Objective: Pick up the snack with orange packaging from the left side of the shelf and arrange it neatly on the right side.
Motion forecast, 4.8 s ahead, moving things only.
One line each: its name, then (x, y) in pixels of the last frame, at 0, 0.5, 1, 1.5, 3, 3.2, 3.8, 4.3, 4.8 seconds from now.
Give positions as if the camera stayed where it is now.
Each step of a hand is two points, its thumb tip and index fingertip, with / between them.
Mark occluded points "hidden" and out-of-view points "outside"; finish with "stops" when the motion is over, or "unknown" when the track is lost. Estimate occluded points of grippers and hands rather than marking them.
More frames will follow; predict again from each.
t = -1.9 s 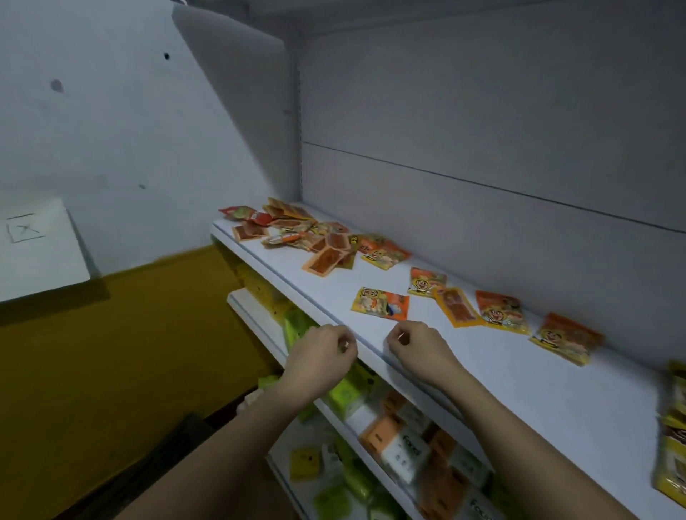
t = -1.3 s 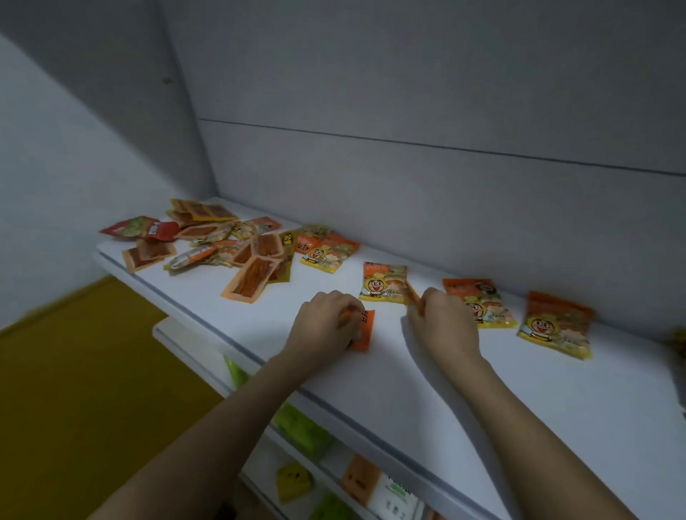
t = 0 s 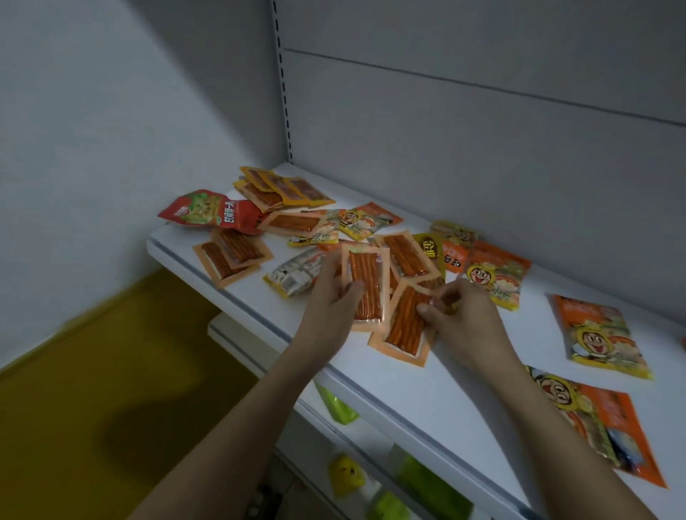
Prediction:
orange spicy-strip packet: (366, 285) (370, 289) (361, 282) hidden (340, 250) (444, 283) hidden hidden hidden
orange spicy-strip packet: (406, 319) (437, 310) (385, 293) (382, 291) (354, 259) (452, 291) hidden hidden hidden
orange spicy-strip packet: (407, 256) (407, 256) (399, 249) (417, 233) (387, 262) (473, 294) hidden hidden hidden
orange spicy-strip packet: hidden hidden hidden hidden (456, 263) (520, 331) hidden hidden hidden
left hand: (356, 280)/(362, 253) (360, 272)/(384, 273) (375, 281)/(381, 280) (369, 274)/(386, 271) (382, 257)/(370, 227) (482, 295)/(474, 258) unknown
right hand: (420, 304)/(433, 302) (462, 274)/(457, 272) (417, 242)/(433, 239) (437, 247)/(436, 243) (478, 267)/(464, 259) (544, 328)/(532, 326) unknown

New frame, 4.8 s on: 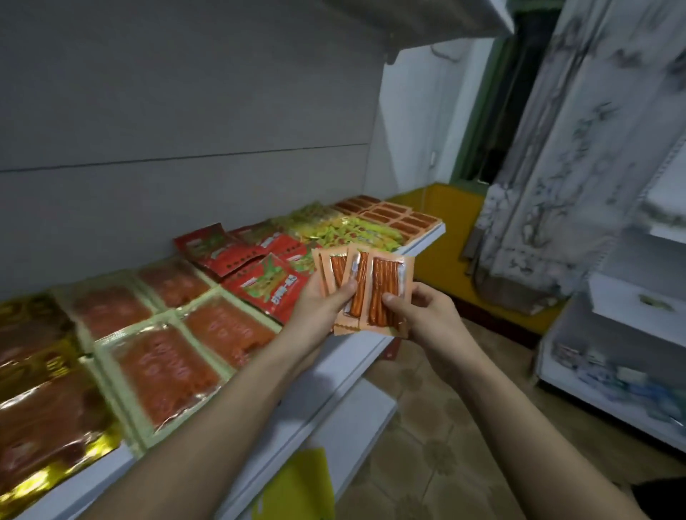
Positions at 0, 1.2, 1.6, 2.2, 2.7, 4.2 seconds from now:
orange spicy-strip packet: (334, 274) (379, 202) (361, 200) (364, 199) (379, 197) (375, 194)
orange spicy-strip packet: (342, 277) (383, 201) (365, 201) (367, 199) (380, 195) (388, 199)
orange spicy-strip packet: (359, 285) (407, 197) (388, 194) (387, 192) (395, 184) (389, 208)
orange spicy-strip packet: (386, 292) (452, 205) (406, 218) (373, 219) stops
left hand: (353, 281)/(354, 265) (400, 204)/(390, 197) (377, 201)/(371, 195) (377, 200)/(369, 196) (382, 195)/(379, 191) (376, 192)/(374, 190)
right hand: (385, 292)/(383, 292) (452, 209)/(449, 208) (406, 216)/(406, 212) (371, 212)/(372, 205) (383, 186)/(381, 180) (385, 196)/(389, 188)

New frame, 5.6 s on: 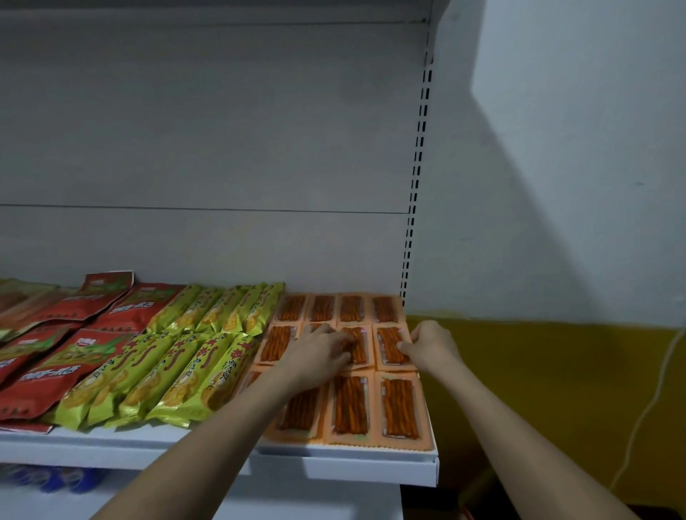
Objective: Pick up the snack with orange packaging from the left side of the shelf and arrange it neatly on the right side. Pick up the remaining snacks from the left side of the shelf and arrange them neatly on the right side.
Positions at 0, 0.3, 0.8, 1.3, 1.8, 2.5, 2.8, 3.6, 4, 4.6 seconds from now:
orange spicy-strip packet: (353, 345) (325, 344) hidden hidden hidden hidden hidden hidden hidden hidden
left hand: (350, 352)/(354, 335) (332, 334)/(334, 323) outside outside outside outside outside outside outside outside
right hand: (398, 343)/(406, 347) (373, 312)/(380, 311) (23, 353)/(43, 337) outside outside outside outside outside outside outside

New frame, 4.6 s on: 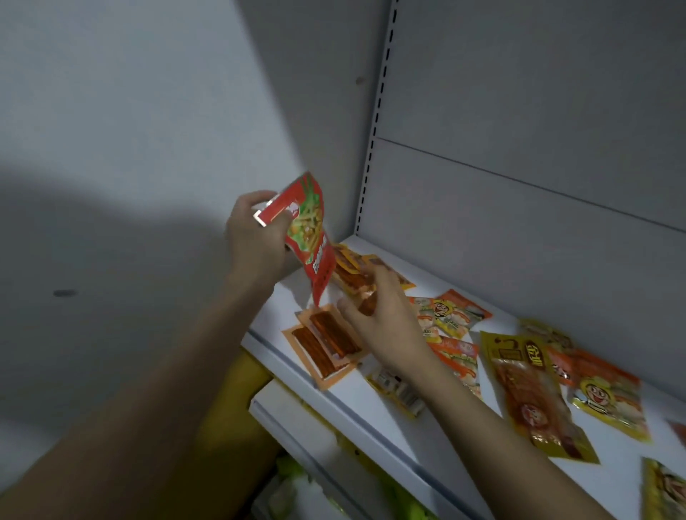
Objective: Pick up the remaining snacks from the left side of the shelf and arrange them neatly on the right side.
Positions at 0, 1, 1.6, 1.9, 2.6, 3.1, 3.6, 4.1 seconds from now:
red and green snack pouch: (303, 231) (685, 369) outside outside hidden hidden hidden hidden
left hand: (297, 204)/(277, 195) (636, 353)/(611, 344) outside outside unknown
right hand: (338, 296)/(353, 268) outside outside outside unknown

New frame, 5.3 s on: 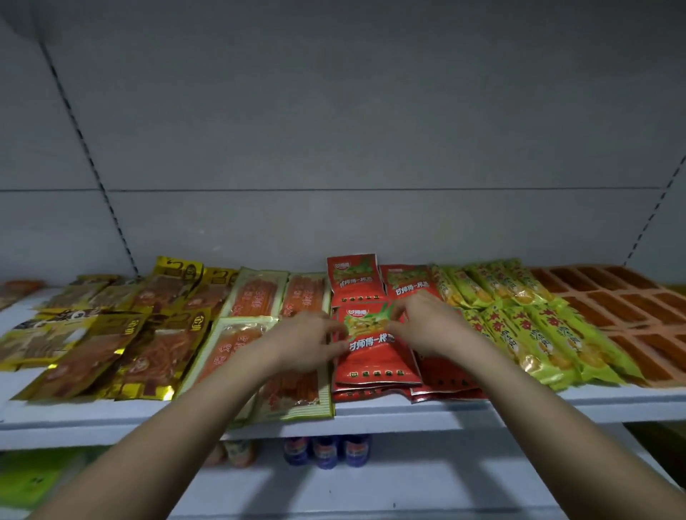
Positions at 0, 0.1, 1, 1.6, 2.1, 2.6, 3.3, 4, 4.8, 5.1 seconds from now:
left hand: (354, 341)/(348, 325) (333, 327)/(328, 311) outside outside outside outside outside outside outside outside
right hand: (384, 323)/(390, 326) (364, 305)/(367, 313) outside outside outside outside outside outside outside outside

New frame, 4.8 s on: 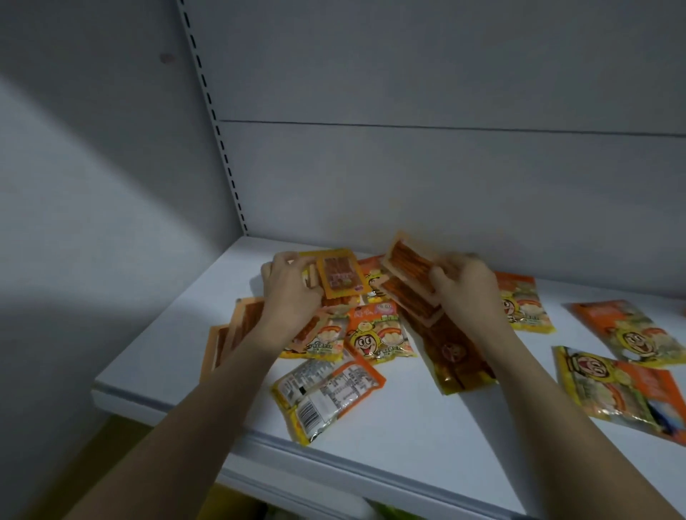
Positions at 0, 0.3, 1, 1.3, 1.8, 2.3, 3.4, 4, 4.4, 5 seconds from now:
orange spicy-strip packet: (413, 265) (367, 260) (345, 278) (339, 267) (236, 259) (249, 253) (245, 241) (224, 248) (224, 235) (405, 280)
orange spicy-strip packet: (409, 299) (411, 292) (416, 274) (375, 272) (272, 257) (283, 259) (273, 248) (254, 249) (257, 235) (446, 286)
orange spicy-strip packet: hidden hidden hidden hidden (326, 295) (326, 296) (309, 258) (287, 257) (290, 244) (481, 293)
orange spicy-strip packet: hidden hidden hidden hidden hidden hidden hidden (344, 274) (330, 240) (521, 325)
small yellow-edged snack packet: (339, 273) hidden hidden hidden (336, 273) (333, 276) hidden hidden hidden (334, 309)
left hand: (313, 284)/(316, 258) (368, 261)/(368, 249) (344, 279)/(343, 240) (362, 286)/(353, 246) (265, 270)/(251, 248) (270, 267)/(283, 256) (296, 273)/(281, 246) (267, 264)/(261, 243) (274, 250)/(269, 228) (466, 313)/(468, 281)
right hand: (439, 273)/(441, 282) (391, 274)/(380, 279) (428, 268)/(430, 266) (379, 278)/(385, 272) (348, 268)/(365, 266) (316, 306)/(332, 269) (317, 279)/(314, 285) (362, 284)/(361, 274) (344, 271)/(338, 267) (515, 337)/(493, 319)

